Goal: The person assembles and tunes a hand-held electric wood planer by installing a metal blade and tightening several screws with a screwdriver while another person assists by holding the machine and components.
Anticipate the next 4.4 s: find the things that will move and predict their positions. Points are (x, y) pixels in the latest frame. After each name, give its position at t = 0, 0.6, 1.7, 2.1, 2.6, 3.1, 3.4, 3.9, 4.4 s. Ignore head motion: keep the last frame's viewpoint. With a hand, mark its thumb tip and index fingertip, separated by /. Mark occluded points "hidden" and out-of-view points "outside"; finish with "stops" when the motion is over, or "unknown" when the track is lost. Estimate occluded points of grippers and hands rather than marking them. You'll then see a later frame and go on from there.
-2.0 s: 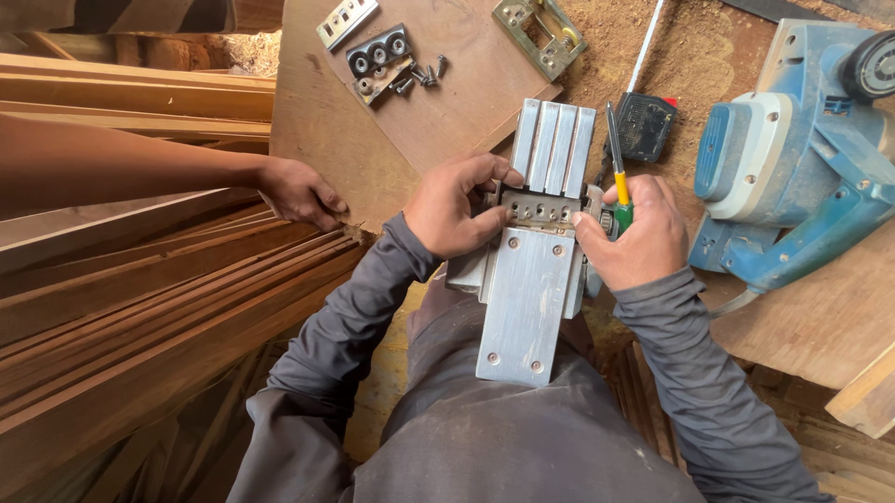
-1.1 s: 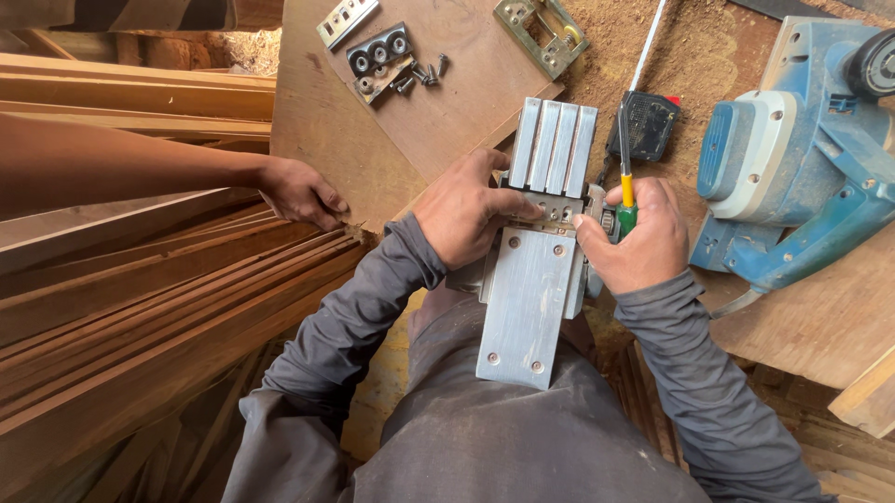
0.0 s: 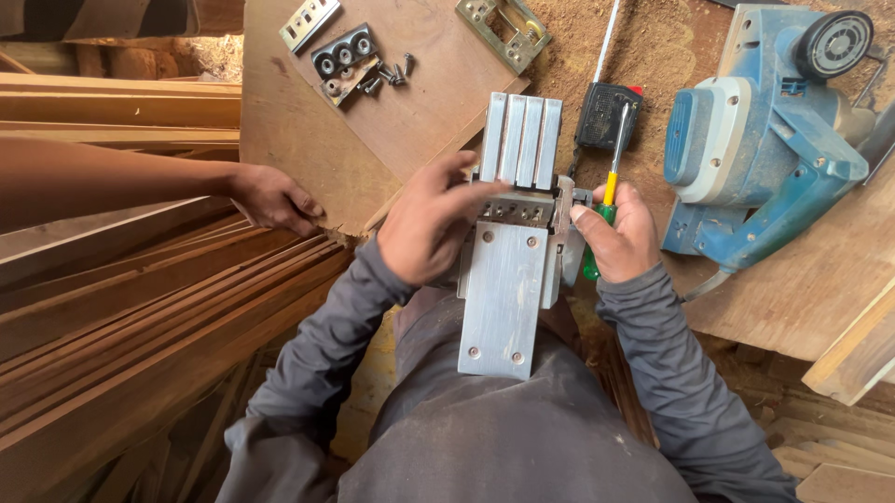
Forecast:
grey electric planer with silver sole: (510, 233) (509, 239) (511, 244) (517, 240) (523, 236) (517, 251) (517, 254) (523, 229) (521, 218)
green and yellow screwdriver: (611, 189) (610, 186) (620, 156) (627, 139) (636, 122) (620, 143) (622, 167) (622, 172) (613, 169)
left hand: (473, 210)/(500, 182) (479, 394)/(467, 318) (517, 414)/(411, 349) (527, 418)/(374, 354) (524, 428)/(369, 363) (531, 451)/(422, 375) (508, 422)/(437, 344) (449, 255)/(437, 201) (488, 191)/(485, 139)
right hand: (578, 212)/(594, 203) (583, 209)/(587, 194) (590, 176)/(596, 181) (609, 152)/(608, 156) (609, 143)/(614, 138) (603, 165)/(606, 173) (601, 188)/(606, 190) (601, 191)/(608, 182) (571, 194)/(602, 178)

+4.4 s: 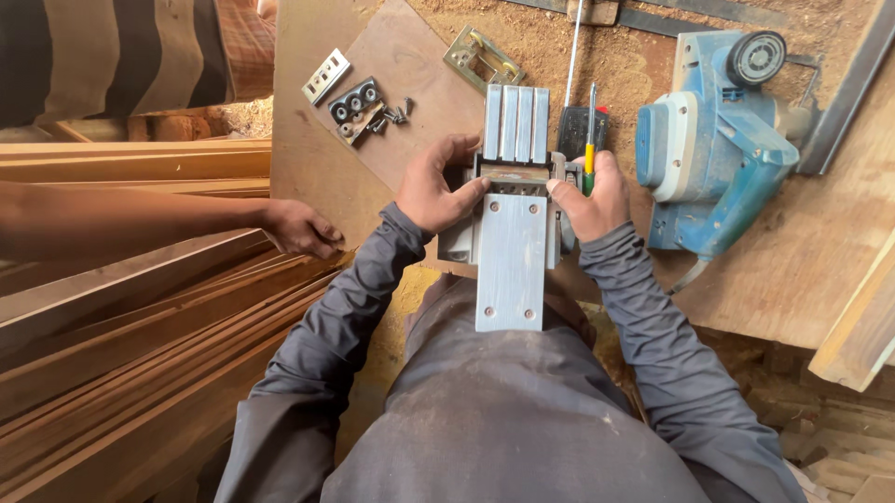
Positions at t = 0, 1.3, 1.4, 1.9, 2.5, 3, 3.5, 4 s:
left hand: (482, 183)/(476, 141) (492, 192)/(514, 154) (495, 195)/(524, 155) (510, 195)/(531, 166) (516, 201)/(530, 174) (522, 202)/(526, 181) (469, 289)/(459, 213) (476, 332)/(450, 270)
right hand: (555, 182)/(581, 168) (547, 185)/(578, 166) (546, 186)/(577, 169) (570, 181)/(572, 172) (571, 187)/(570, 172) stops

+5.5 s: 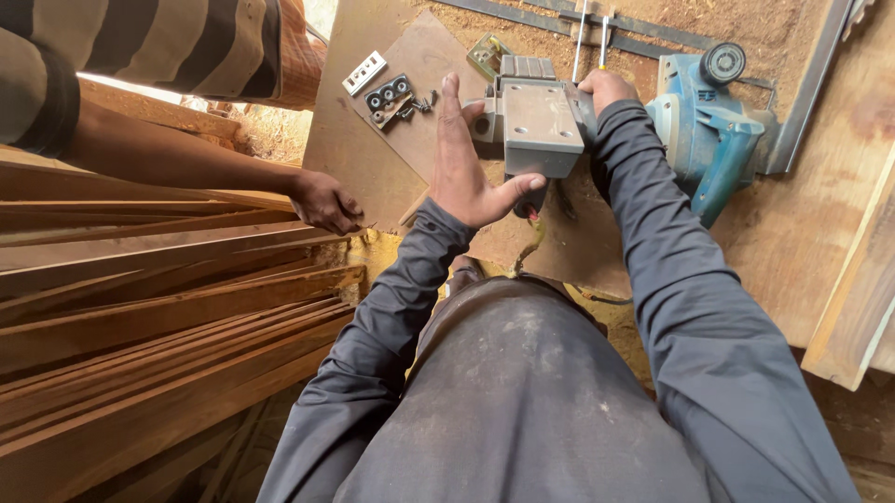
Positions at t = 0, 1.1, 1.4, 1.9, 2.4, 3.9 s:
grey electric planer with silver sole: (537, 119) (509, 114) stops
green and yellow screwdriver: (601, 64) (542, 24) (527, 18) (523, 19) (527, 13) (534, 11)
left hand: (543, 185)/(444, 83) (551, 180)/(447, 130) (556, 175)/(447, 137) (557, 176)/(445, 139) (560, 178)/(447, 137) (559, 171)/(453, 128)
right hand: (584, 87)/(583, 84) (537, 51)/(534, 55) (524, 44)/(525, 52) (522, 46)/(526, 54) (521, 45)/(524, 49) (530, 41)/(532, 45)

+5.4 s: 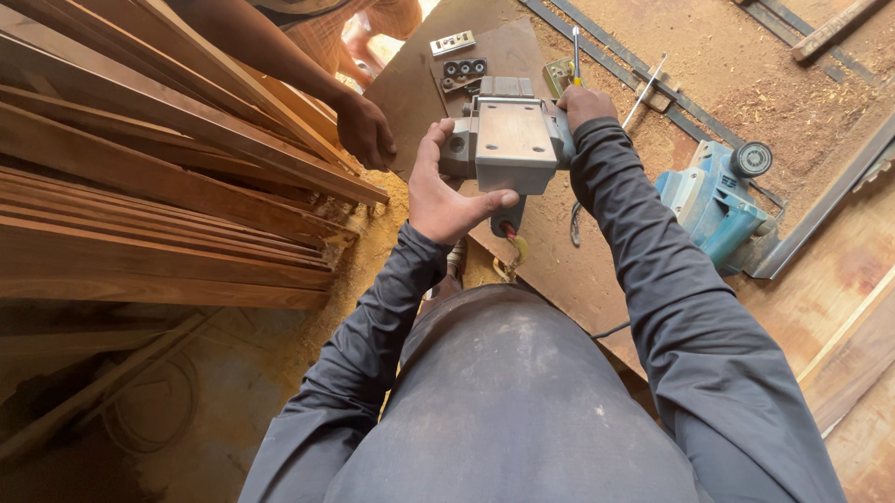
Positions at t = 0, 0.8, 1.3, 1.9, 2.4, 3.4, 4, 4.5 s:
grey electric planer with silver sole: (510, 141) (513, 145) (513, 143) (521, 148) (522, 148) (524, 169) (524, 172) (526, 195)
green and yellow screwdriver: (578, 80) (581, 85) (583, 85) (590, 88) (592, 90) (598, 141) (590, 165) (588, 170)
left hand: (515, 197)/(450, 122) (517, 201)/(452, 122) (513, 204)/(454, 124) (519, 208)/(458, 124) (517, 205)/(461, 123) (500, 257)/(472, 149) (495, 250)/(484, 163) (456, 205)/(466, 158)
right hand: (561, 100)/(566, 107) (571, 104)/(567, 117) (572, 101)/(568, 116) (576, 106)/(577, 114) (583, 104)/(580, 119) (586, 151)/(589, 163) (577, 172)/(578, 173) (578, 176)/(579, 180)

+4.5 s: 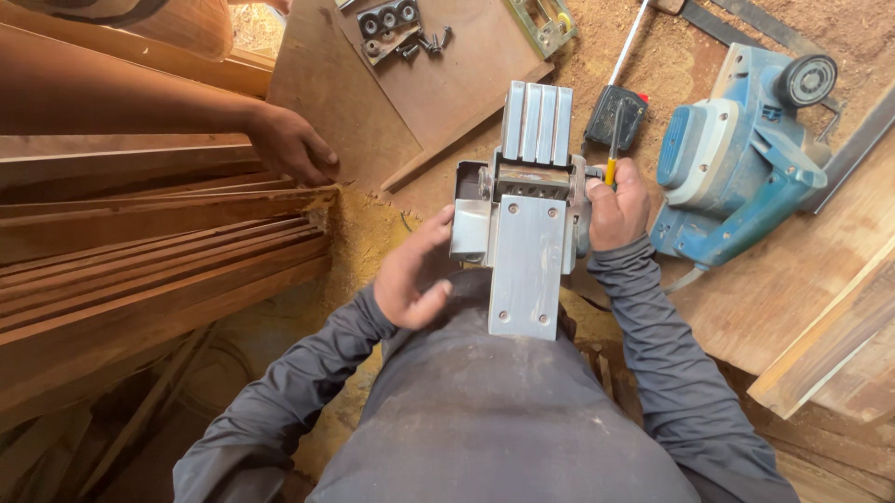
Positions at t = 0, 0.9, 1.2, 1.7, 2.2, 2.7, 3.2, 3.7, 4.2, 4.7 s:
green and yellow screwdriver: (611, 169) (605, 166) (603, 170) (709, 189) (592, 209) (582, 205) (570, 199) (560, 198) (558, 196) (566, 204)
left hand: (445, 286)/(446, 231) (520, 175)/(480, 115) (518, 178)/(482, 128) (517, 175)/(505, 163) (521, 177)/(501, 151) (521, 180)/(493, 152) stops
right hand: (597, 181)/(599, 181) (590, 168)/(596, 180) (589, 171)/(597, 182) (686, 229)/(682, 176) (628, 245)/(619, 214) (619, 240)/(606, 214) (618, 238)/(592, 202) (614, 242)/(591, 195) (611, 234)/(587, 190) (612, 246)/(590, 211)

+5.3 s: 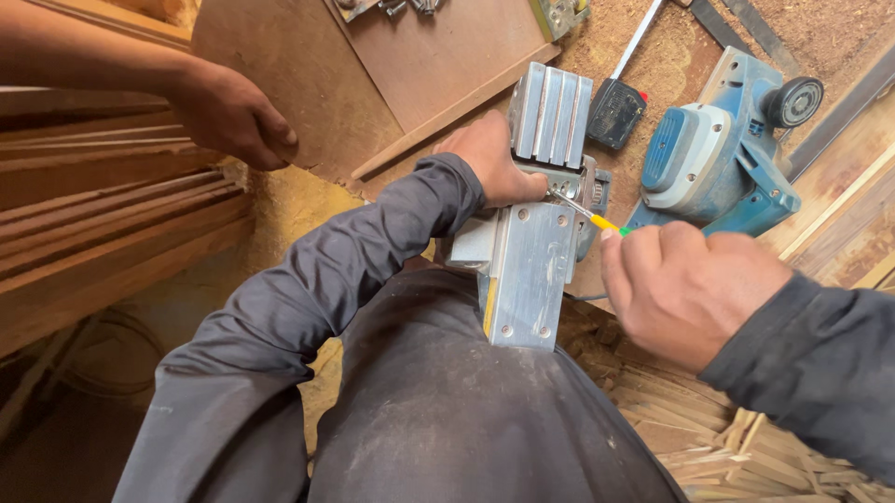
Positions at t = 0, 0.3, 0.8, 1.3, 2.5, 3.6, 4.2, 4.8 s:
green and yellow screwdriver: (604, 224) (601, 225) (602, 228) (601, 230) (598, 215) (580, 219) (581, 226) (573, 227)
left hand: (541, 185)/(494, 146) (542, 186)/(494, 144) (540, 184)/(492, 142) (541, 182)/(503, 136) (522, 178)/(513, 135) (523, 179)/(516, 140) (526, 181)/(510, 143) (526, 180)/(522, 138)
right hand: (646, 270)/(623, 228) (647, 279)/(630, 238) (639, 276)/(619, 233) (629, 273)/(619, 232) (631, 267)/(620, 232) (611, 256)/(603, 227) (615, 284)/(592, 234) (596, 281)/(583, 239)

